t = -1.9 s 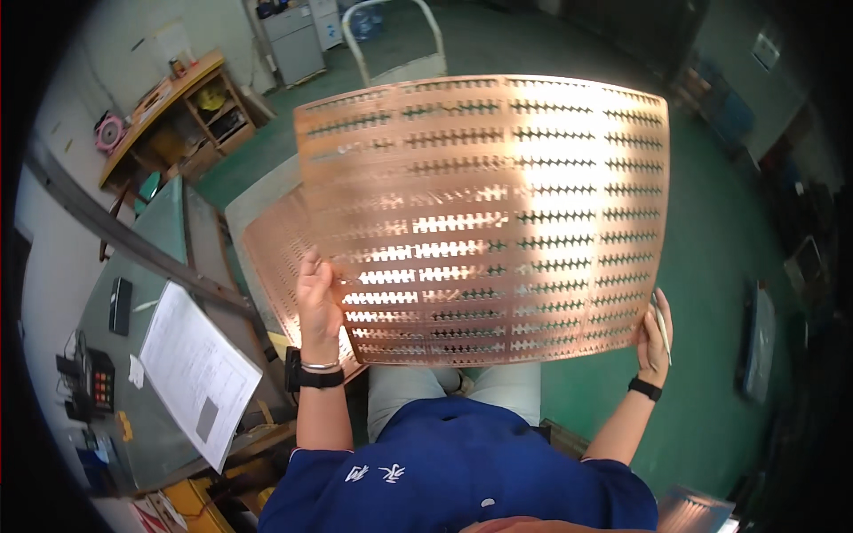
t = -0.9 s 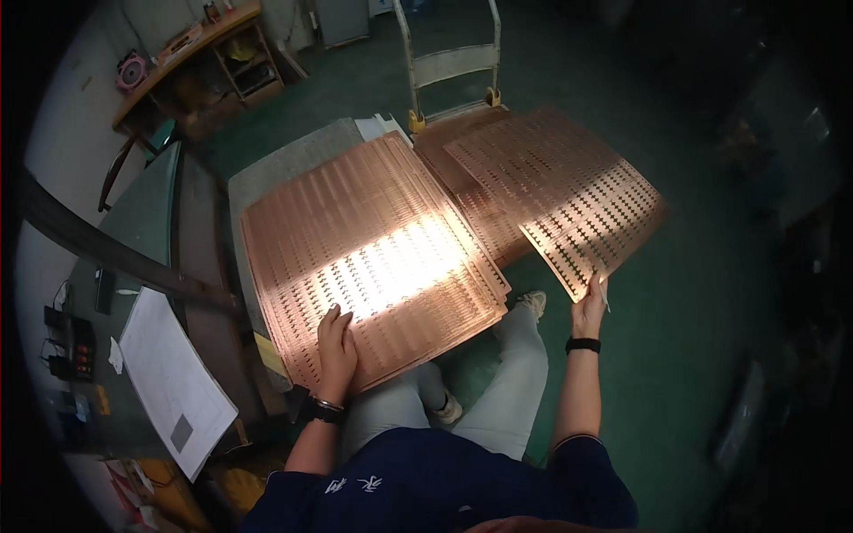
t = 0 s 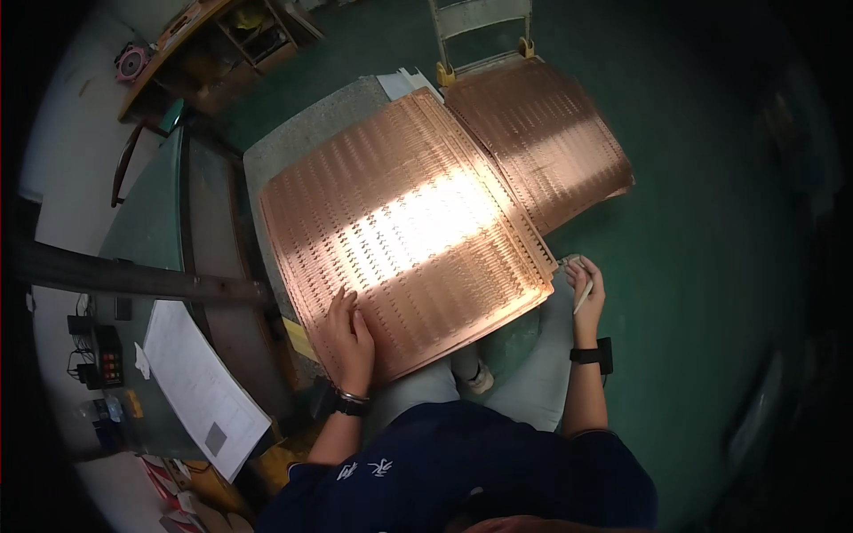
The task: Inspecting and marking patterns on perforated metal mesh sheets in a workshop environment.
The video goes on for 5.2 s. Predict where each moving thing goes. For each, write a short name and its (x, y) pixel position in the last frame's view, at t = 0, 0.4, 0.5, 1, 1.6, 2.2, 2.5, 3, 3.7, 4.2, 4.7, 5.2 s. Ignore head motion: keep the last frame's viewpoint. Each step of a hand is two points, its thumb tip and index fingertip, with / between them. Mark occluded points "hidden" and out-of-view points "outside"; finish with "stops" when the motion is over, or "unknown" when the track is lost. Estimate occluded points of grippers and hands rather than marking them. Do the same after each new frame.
perforated copper sheet: (403, 233) (401, 249) (403, 253) (423, 266) (490, 266) (585, 320) (579, 328) (574, 334) (551, 309) (556, 297) (573, 284) (570, 283)
white pen-shaped craft knife: (584, 294) (537, 315) (535, 317) (577, 333) (611, 352) (711, 405) (712, 405) (714, 414) (706, 428) (702, 426) (699, 422) (695, 412)
left hand: (357, 316)/(353, 298) (333, 352)/(321, 335) (331, 352)/(319, 336) (370, 360)/(377, 352) (404, 366)/(423, 347) (384, 299)/(405, 287) (375, 306)/(395, 291) (336, 294)/(346, 279) (310, 280)/(313, 264) (310, 292)/(309, 281) (312, 306)/(312, 298) (313, 310)/(315, 300)
right hand: (579, 270)/(580, 257) (539, 303)/(535, 285) (537, 309)/(531, 290) (569, 324)/(576, 305) (604, 326)/(599, 305) (712, 377)/(711, 354) (714, 377)/(713, 354) (716, 383)/(718, 355) (709, 394)/(708, 361) (703, 392)/(704, 360) (700, 389)/(697, 363) (701, 380)/(700, 355)

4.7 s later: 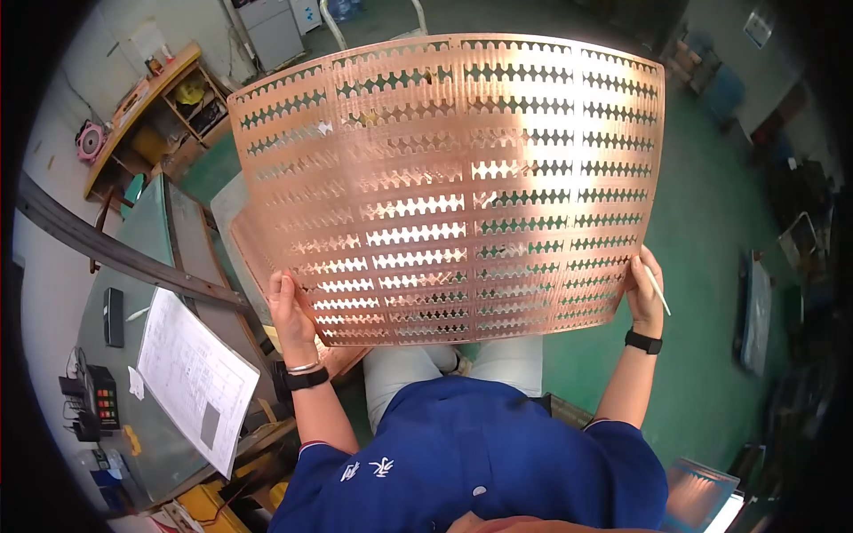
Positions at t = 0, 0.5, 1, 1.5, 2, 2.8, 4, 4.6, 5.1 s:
perforated copper sheet: (467, 193) (463, 192) (456, 208) (467, 212) (478, 220) (480, 217) (484, 220) (486, 227) (483, 237)
white pen-shaped craft knife: (656, 286) (647, 281) (651, 278) (672, 286) (524, 296) (521, 297) (523, 302) (571, 292) (593, 268)
left hand: (284, 279)/(284, 273) (286, 280)/(286, 272) (286, 254)/(300, 255) (284, 262)/(299, 267) (292, 271)/(306, 272) (294, 276)/(307, 261) (297, 273)/(310, 263) (302, 274)/(315, 271) (313, 284)/(326, 290)
right hand: (636, 256)/(624, 240) (633, 249)/(623, 233) (634, 244)/(624, 228) (674, 273)/(690, 231) (506, 275)/(507, 258) (502, 270)/(503, 259) (506, 271)/(505, 261) (543, 263)/(541, 250) (547, 236)/(551, 221)

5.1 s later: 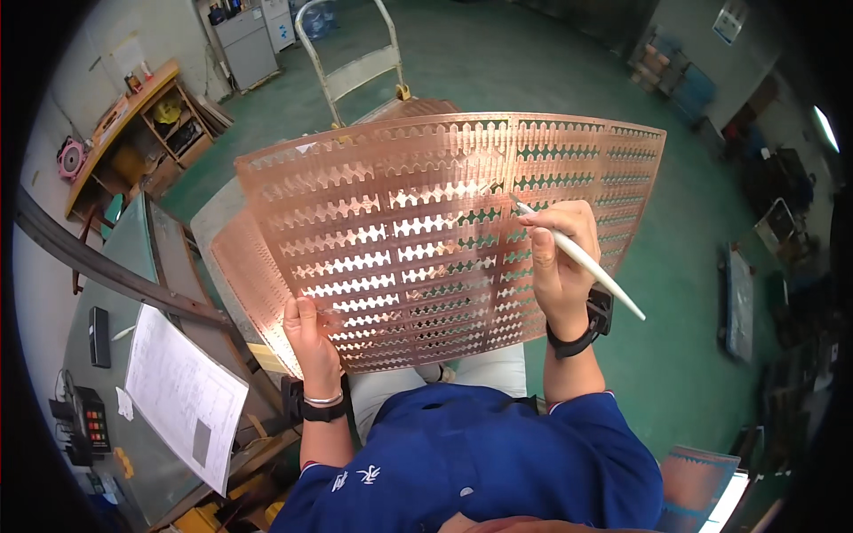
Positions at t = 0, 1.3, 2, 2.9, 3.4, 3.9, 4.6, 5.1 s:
perforated copper sheet: (467, 240) (461, 239) (466, 236) (448, 225) (446, 215) (474, 255) (477, 244) (436, 220)
white pen-shaped craft knife: (577, 256) (547, 278) (590, 265) (648, 252) (656, 250) (652, 252) (648, 254) (670, 277)
left hand: (301, 294)/(314, 299) (313, 315)/(320, 312) (313, 303)/(324, 306) (269, 286)/(281, 286) (280, 274)/(270, 255) (287, 243)/(334, 214) (309, 278)/(319, 254) (271, 287)/(293, 258)
right hand: (530, 229)/(534, 215) (526, 232)/(534, 221) (567, 221)/(571, 204) (632, 214)/(622, 204) (653, 213)/(650, 196) (638, 221)/(622, 196) (639, 215)/(627, 188) (677, 259)/(666, 236)

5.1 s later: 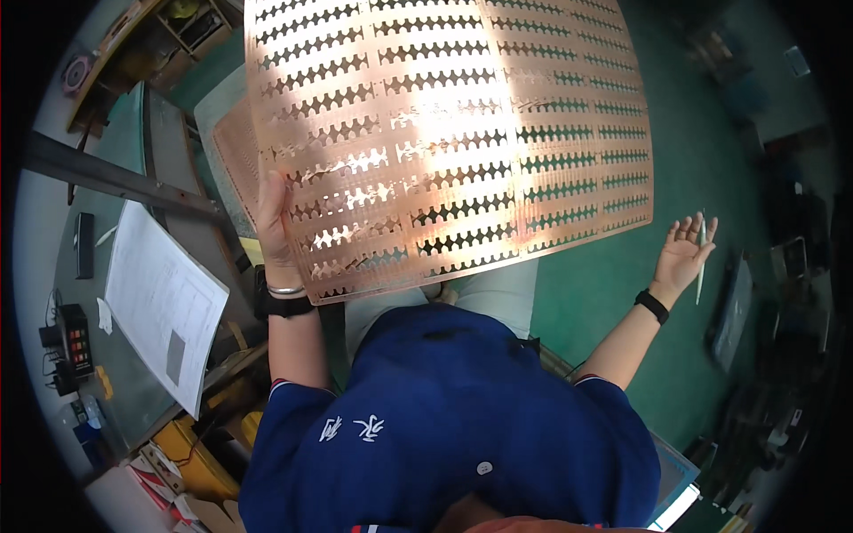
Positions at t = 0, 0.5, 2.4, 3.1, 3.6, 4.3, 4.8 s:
perforated copper sheet: (480, 120) (478, 127) (459, 115) (481, 118) (518, 152) (538, 130) (544, 98)
white pen-shaped craft knife: (701, 260) (633, 255) (672, 233) (676, 257) (694, 260) (686, 266) (676, 268)
left hand: (268, 174)/(299, 142) (263, 176)/(308, 144) (265, 182)/(299, 151) (269, 186)/(308, 156) (272, 189)/(306, 163) (287, 194)/(275, 165) (300, 197)/(290, 160)
right hand: (712, 245)/(707, 217) (602, 243)/(605, 229) (663, 204)/(655, 185) (671, 221)/(663, 202) (682, 217)/(664, 197) (677, 232)/(666, 210) (667, 234)/(662, 214)

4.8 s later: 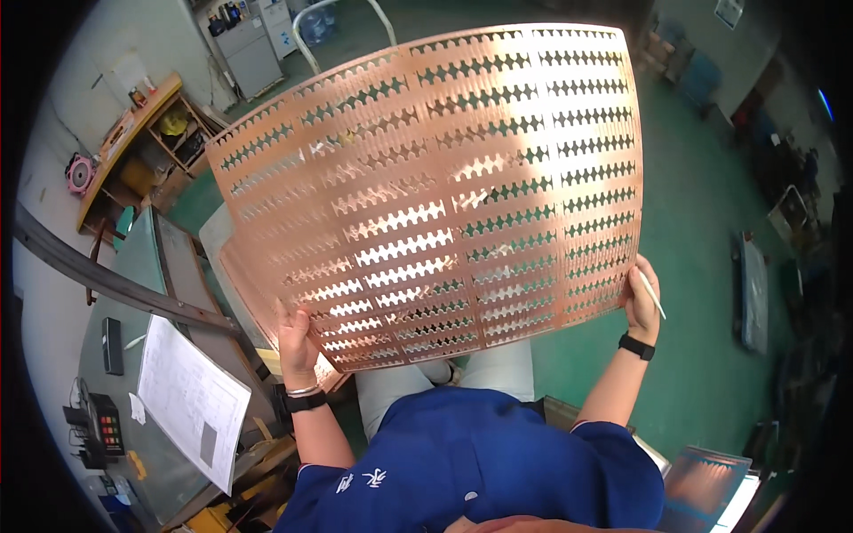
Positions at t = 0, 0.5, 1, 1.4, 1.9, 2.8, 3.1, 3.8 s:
perforated copper sheet: (450, 207) (437, 200) (449, 218) (506, 208) (473, 141) (405, 146) stops
perforated copper sheet: (243, 273) (243, 273) (243, 273) (243, 273) (243, 273) (312, 232) (312, 251) (327, 243)
white pen-shaped craft knife: (652, 293) (645, 289) (649, 299) (638, 304) (528, 198) (460, 274) (453, 274) hidden
left hand: (299, 312)/(287, 282) (316, 312)/(309, 282) (328, 287)/(325, 259) (341, 269)/(337, 255) (337, 330)/(332, 314) (304, 353)/(290, 343) (296, 349)/(283, 339) (384, 331)/(387, 330)
right hand: (634, 266)/(626, 249) (629, 262)/(623, 250) (630, 278)/(622, 258) (627, 278)/(619, 264) (515, 177)/(517, 172) (454, 268)/(449, 252) (452, 270)/(445, 259) (491, 266)/(485, 263)

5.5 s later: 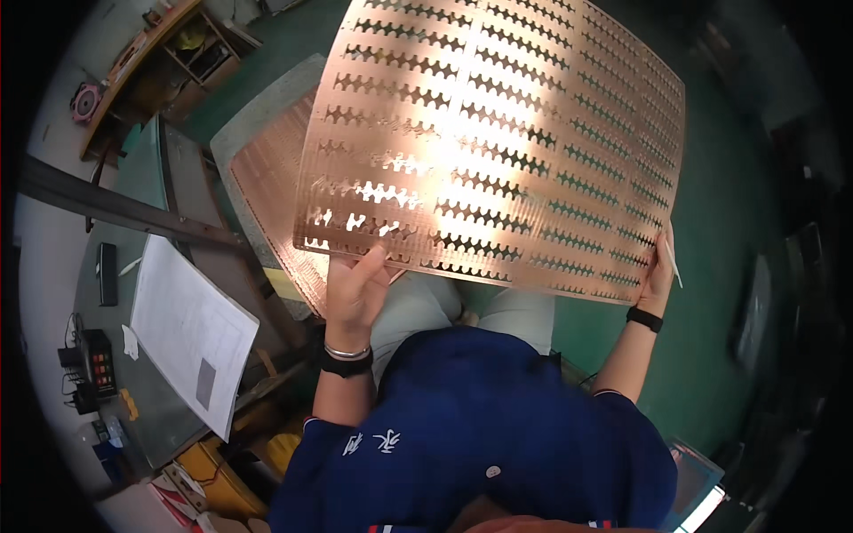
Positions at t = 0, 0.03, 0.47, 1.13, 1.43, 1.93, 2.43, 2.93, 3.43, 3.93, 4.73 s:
perforated copper sheet: (513, 140) (511, 142) (520, 152) (506, 148) (503, 143) (483, 144) (478, 143) (474, 150) (474, 151) (474, 152) (466, 146)
white pen-shaped craft knife: (673, 259) (675, 261) (681, 267) (678, 266) (677, 261) (685, 256) (680, 289) (566, 300) (568, 294) (575, 291) (568, 290)
left hand: (381, 249)/(370, 205) (377, 248)/(367, 206) (351, 240)/(340, 201) (342, 238)/(331, 204) (395, 271)/(407, 224) (443, 261)/(446, 225) (441, 257)/(445, 221) (441, 258)/(451, 230) (439, 267)/(451, 247) (444, 273)/(458, 253) (431, 265)/(443, 240)
right hand: (664, 233)/(660, 211) (665, 232)/(660, 209) (673, 234)/(666, 206) (673, 229)/(666, 203) (673, 225)/(666, 199) (676, 215)/(667, 188) (677, 277)/(670, 246) (530, 286)/(533, 275) (522, 279)/(528, 269) (529, 270)/(530, 272) (525, 279)/(529, 263)

